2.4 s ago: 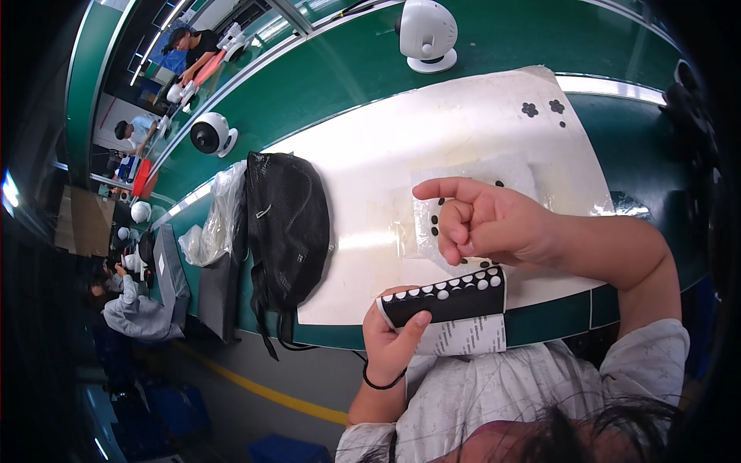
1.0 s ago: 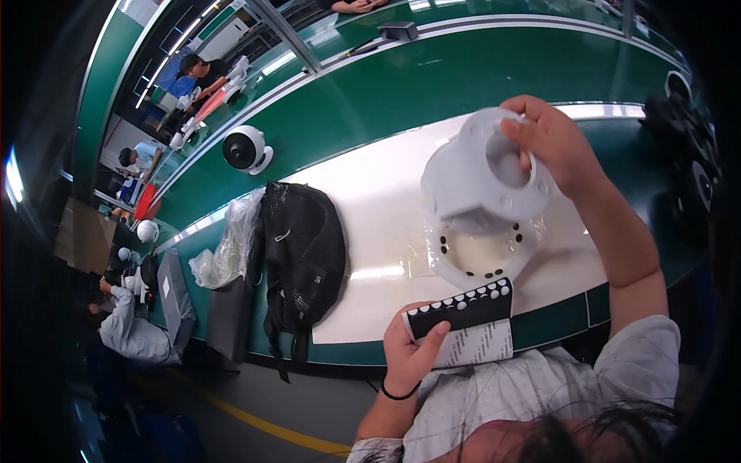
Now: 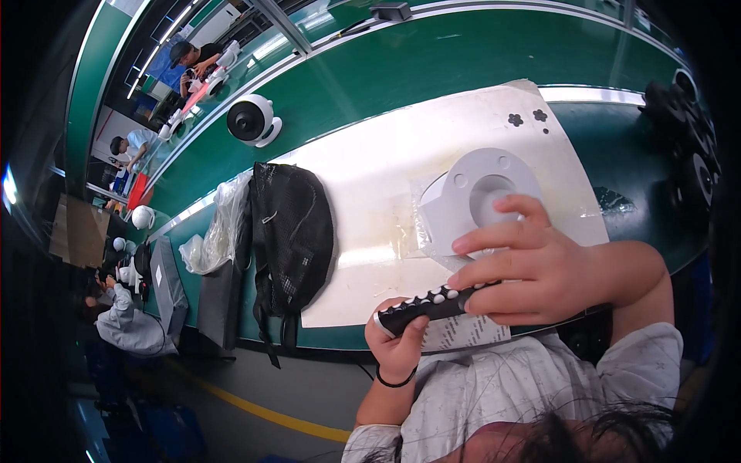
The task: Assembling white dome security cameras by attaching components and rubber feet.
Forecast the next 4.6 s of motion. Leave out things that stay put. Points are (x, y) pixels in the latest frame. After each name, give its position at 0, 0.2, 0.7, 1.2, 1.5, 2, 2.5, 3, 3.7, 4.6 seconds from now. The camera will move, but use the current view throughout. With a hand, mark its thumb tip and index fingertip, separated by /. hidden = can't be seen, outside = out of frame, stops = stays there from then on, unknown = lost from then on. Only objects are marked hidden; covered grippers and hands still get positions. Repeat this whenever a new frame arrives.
black sheet of adhesive rubber feet: (440, 310) (437, 310) (432, 317) (465, 312) (462, 315) (460, 315) (461, 313) (462, 310) (464, 309) (455, 312)
round black rubber foot: hidden hidden (424, 353) (493, 169) (498, 176) (479, 171) stops
round black rubber foot: hidden hidden hidden (492, 135) (481, 142) (480, 105) (469, 146) (458, 182) (423, 190) (434, 190)
round black rubber foot: hidden hidden hidden (504, 63) (502, 74) (536, 57) (486, 146) (443, 91) hidden (465, 258)
left hand: (421, 312)/(408, 300) (421, 315)/(411, 303) (441, 319)/(436, 311) (444, 322)/(433, 308) (441, 326)/(430, 309) (439, 326)/(430, 309) (440, 325)/(431, 307) stops
right hand: (493, 305)/(488, 304) (487, 305)/(480, 309) (465, 347)/(440, 358) (513, 167)/(511, 69) (519, 171)/(508, 76) (547, 174)/(540, 60) (542, 190)/(497, 150) (485, 181)/(459, 94) (489, 210)/(442, 195) (488, 273)/(486, 258)

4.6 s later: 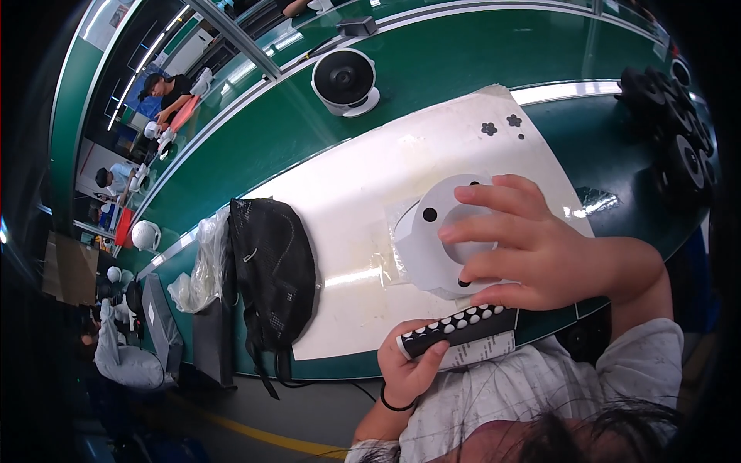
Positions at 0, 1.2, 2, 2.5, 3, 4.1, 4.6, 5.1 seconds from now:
white dome camera: (457, 237) (457, 237) (457, 237) (457, 237) (457, 237) (419, 132) (419, 52) (510, 23)
white dome camera: (345, 81) (345, 81) (345, 81) (345, 81) (345, 81) (345, 81) (345, 81) (506, 28)
black sheet of adhesive rubber feet: (459, 332) (424, 351) (451, 333) (449, 333) (448, 331) (447, 338) (446, 340) hidden
round black rubber foot: (475, 185) (475, 185) (475, 185) (475, 185) (475, 185) (436, 130) hidden hidden
round black rubber foot: (430, 214) (430, 214) (430, 214) (430, 214) (430, 214) (395, 165) hidden hidden
round black rubber foot: (464, 281) (443, 286) (443, 286) (443, 286) (443, 286) (442, 218) hidden hidden
round black rubber foot: hidden hidden (491, 265) (488, 260) (486, 256) (478, 184) hidden hidden
left hand: (441, 343)/(432, 327) (437, 344)/(430, 332) (434, 347)/(420, 332) (432, 346)/(419, 333) (430, 345)/(418, 331) (429, 353)/(419, 335) (425, 357)/(415, 338) unknown
right hand: (490, 294)/(487, 279) (454, 342)/(457, 340) (509, 262)/(508, 260) (512, 265)/(510, 259) (511, 262)/(492, 225) (448, 139)/(441, 146) (413, 123)/(417, 117) (497, 76)/(502, 64)

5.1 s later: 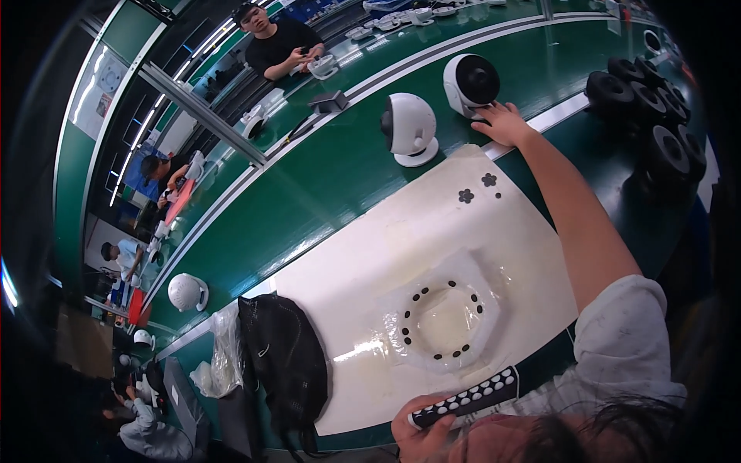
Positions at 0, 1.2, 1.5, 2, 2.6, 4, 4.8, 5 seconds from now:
white dome camera: (472, 86) (463, 292) (413, 313) (414, 300) (411, 297) (440, 101) (541, 81) (541, 81)
right hand: (476, 123)/(478, 108) (440, 242)/(413, 238) (446, 290)/(406, 277) (446, 283)/(409, 271) (449, 274)/(409, 259) (453, 139)/(442, 133) (443, 171)/(440, 172) (437, 178)/(437, 180)

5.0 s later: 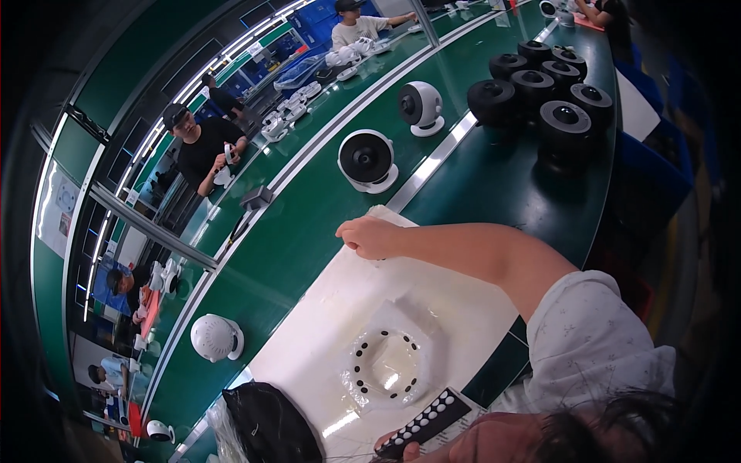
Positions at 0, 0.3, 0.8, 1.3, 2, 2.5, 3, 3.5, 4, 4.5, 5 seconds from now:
white dome camera: (217, 338) (217, 338) (217, 338) (217, 338) (217, 338) (217, 338) (217, 338) (217, 338) (256, 280) (272, 269) (297, 426)
black sheet of adhesive rubber feet: (431, 425) (432, 426) (433, 422) (433, 421) (434, 421) (436, 420) (433, 427) (436, 421) (439, 418) stops
left hand: (428, 413)/(416, 403) (427, 415)/(415, 406) (417, 436)/(403, 431) (417, 441)/(401, 434) (417, 441)/(402, 434) (418, 442)/(403, 435) (420, 428)/(408, 414) (422, 439)/(406, 433) (429, 434)/(417, 426) (427, 424)/(415, 419) (427, 426)/(416, 420)
right hand: (357, 244)/(357, 246) (361, 239)/(358, 242) (364, 237)/(367, 244) (366, 237)/(368, 241) (364, 237)/(367, 240) (362, 238)/(365, 239) (356, 239)/(357, 240) (363, 227)/(359, 230) (310, 301)/(304, 288) (313, 250)/(312, 238) (374, 332)/(375, 329)

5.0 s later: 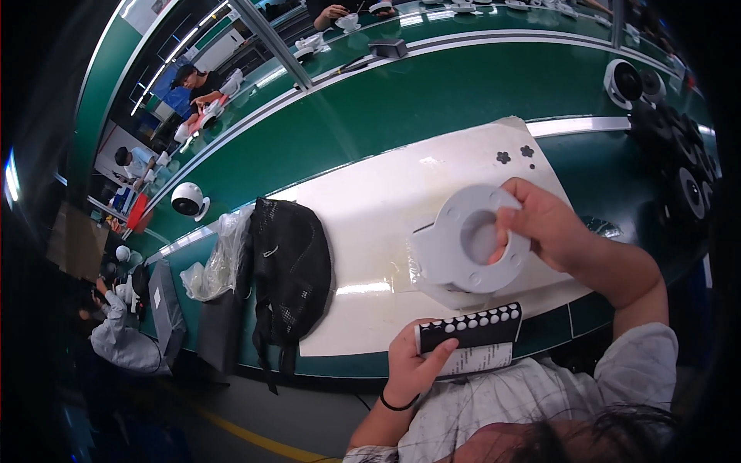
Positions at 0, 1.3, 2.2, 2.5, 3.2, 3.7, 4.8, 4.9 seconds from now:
white dome camera: (469, 241) (463, 257) stops
black sheet of adhesive rubber feet: (469, 335) (472, 345) (463, 346) (466, 343) (455, 341) (468, 337) (480, 337) (481, 336)
round black rubber foot: hidden hidden hidden (484, 282) (459, 298) (476, 262) (473, 165) (470, 169)
round black rubber foot: hidden hidden hidden (506, 281) (495, 301) (528, 259) (490, 144) (492, 166)
left hand: (454, 342)/(446, 329) (469, 342)/(466, 328) (432, 364)/(421, 346) (446, 364)/(402, 326) (446, 358)/(413, 335) (440, 352)/(420, 350) (464, 350)/(454, 338) (463, 348)/(455, 338)
right hand: (502, 208)/(493, 209) (492, 337)/(489, 331) (523, 350)/(542, 314) (511, 331)/(507, 287) (501, 330)/(492, 314) (511, 323)/(524, 259) (508, 222)/(496, 149) (511, 224)/(491, 175)

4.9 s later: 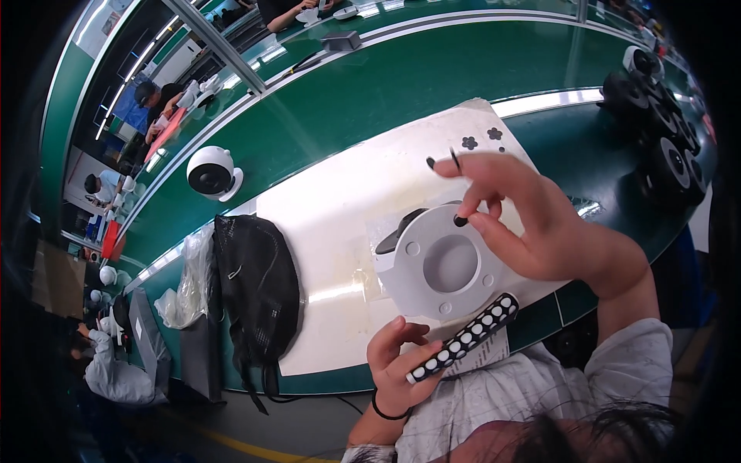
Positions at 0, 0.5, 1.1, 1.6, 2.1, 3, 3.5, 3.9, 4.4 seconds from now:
black sheet of adhesive rubber feet: (464, 339) (470, 336) (469, 338) (465, 340) (457, 351) (434, 355) (440, 349) stops
round black rubber foot: (460, 220) (444, 227) stops
round black rubber foot: (431, 163) (458, 178) (410, 251) stops
round black rubber foot: (455, 160) (516, 107) (392, 221) (418, 274) (436, 313) (424, 318) stops
left hand: (447, 352)/(436, 345) (444, 354)/(446, 342) (447, 353)/(446, 338) (445, 351)/(444, 337) (445, 348)/(441, 332) (425, 357)/(413, 351) (424, 358)/(408, 352) (431, 361)/(415, 351) (429, 360)/(415, 352)
right hand: (484, 222)/(455, 170) (494, 215)/(504, 119) (444, 256)/(399, 220) (473, 291)/(473, 287) (468, 329)/(464, 308) (470, 346)/(473, 345) (485, 344)/(491, 343) (476, 300)/(480, 292) (479, 296)/(479, 288)

